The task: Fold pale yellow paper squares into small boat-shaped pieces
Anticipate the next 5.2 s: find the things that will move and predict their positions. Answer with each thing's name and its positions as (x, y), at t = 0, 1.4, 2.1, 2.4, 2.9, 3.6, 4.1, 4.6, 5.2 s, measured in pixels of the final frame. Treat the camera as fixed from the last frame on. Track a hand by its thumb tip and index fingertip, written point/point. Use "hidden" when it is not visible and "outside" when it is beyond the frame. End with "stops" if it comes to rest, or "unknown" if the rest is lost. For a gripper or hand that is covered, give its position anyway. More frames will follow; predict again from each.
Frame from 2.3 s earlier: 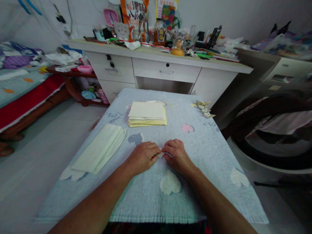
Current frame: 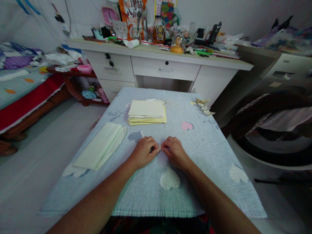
left hand: (158, 149)/(157, 152) (158, 149)/(155, 150) (157, 148)/(155, 148) (155, 146)/(156, 147) (158, 149)/(156, 147) (160, 149)/(159, 149) (161, 149)/(162, 148) (162, 147)/(162, 148) (161, 146)/(161, 145)
right hand: (162, 148)/(161, 150) (162, 147)/(163, 149) (160, 147)/(163, 146) (161, 147)/(163, 146) (160, 147)/(162, 146) (164, 150)/(163, 148) (163, 149)/(163, 148) (163, 148)/(164, 148) (164, 149)/(165, 145)

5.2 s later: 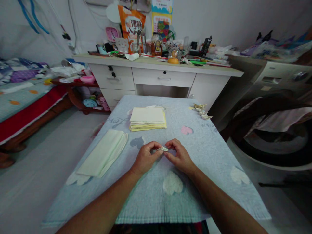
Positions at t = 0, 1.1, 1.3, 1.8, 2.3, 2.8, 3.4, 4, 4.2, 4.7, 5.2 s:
left hand: (163, 151)/(162, 150) (162, 152)/(166, 149) (162, 153)/(167, 151) (163, 154)/(169, 153) (165, 152)/(164, 147) (162, 150)/(161, 148) (161, 151)/(164, 151) (158, 144)/(158, 145) (157, 142)/(155, 143) (158, 144)/(157, 145) (159, 144)/(156, 146)
right hand: (165, 153)/(166, 149) (168, 152)/(167, 152) (168, 153)/(168, 153) (169, 153)/(169, 154) (165, 153)/(167, 149) (166, 152)/(167, 150) (166, 152)/(163, 150) (170, 149)/(169, 149) (171, 148)/(171, 148) (164, 154)/(165, 144) (165, 149)/(164, 150)

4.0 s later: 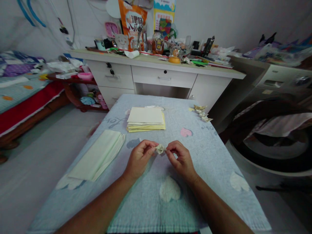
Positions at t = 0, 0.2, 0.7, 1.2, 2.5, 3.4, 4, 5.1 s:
small folded pale yellow paper: (160, 150) (160, 148) (162, 152) (163, 151) (159, 153) (163, 154) (163, 155) (161, 157)
left hand: (155, 148)/(155, 148) (154, 145)/(152, 146) (156, 147)/(155, 149) (156, 147)/(154, 149) (162, 156)/(161, 151) (160, 153)/(161, 151) (160, 156)/(164, 153) (161, 155)/(162, 156)
right hand: (168, 153)/(167, 153) (169, 151)/(169, 152) (162, 158)/(163, 147) (162, 153)/(162, 153) (162, 155)/(162, 155) (165, 156)/(166, 153) (164, 155)/(165, 154) (162, 155)/(162, 156)

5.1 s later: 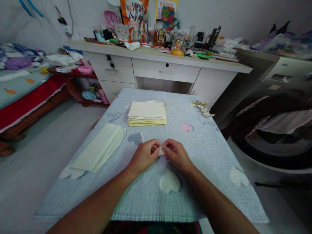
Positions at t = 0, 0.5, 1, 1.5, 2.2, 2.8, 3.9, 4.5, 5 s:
left hand: (161, 149)/(163, 150) (161, 152)/(161, 145) (165, 151)/(165, 143) (164, 151)/(161, 141) (161, 150)/(160, 151) (161, 148)/(162, 148) (161, 149)/(162, 150) (163, 154)/(164, 144) (163, 155)/(164, 149)

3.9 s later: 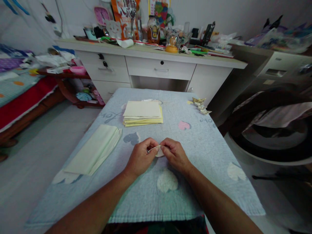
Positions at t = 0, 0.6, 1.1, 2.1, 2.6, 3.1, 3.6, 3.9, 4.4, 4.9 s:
small folded pale yellow paper: (158, 151) (159, 149) (157, 150) (158, 147) (158, 147) (159, 145) (159, 145) (158, 144) (159, 147) (159, 144)
left hand: (158, 148)/(158, 149) (159, 153)/(160, 142) (160, 154)/(161, 148) (158, 148)/(157, 150) (157, 147)/(156, 151) (156, 146)/(157, 148) (155, 146)/(155, 148) (154, 146)/(155, 148) (157, 147)/(158, 146) (160, 149)/(162, 145)
right hand: (163, 148)/(160, 151) (162, 146)/(162, 149) (159, 150)/(161, 152) (157, 151)/(159, 155) (157, 150)/(161, 157) (161, 149)/(161, 152) (163, 147)/(162, 149) (167, 145)/(161, 145) (167, 145)/(160, 144) (160, 149)/(159, 142)

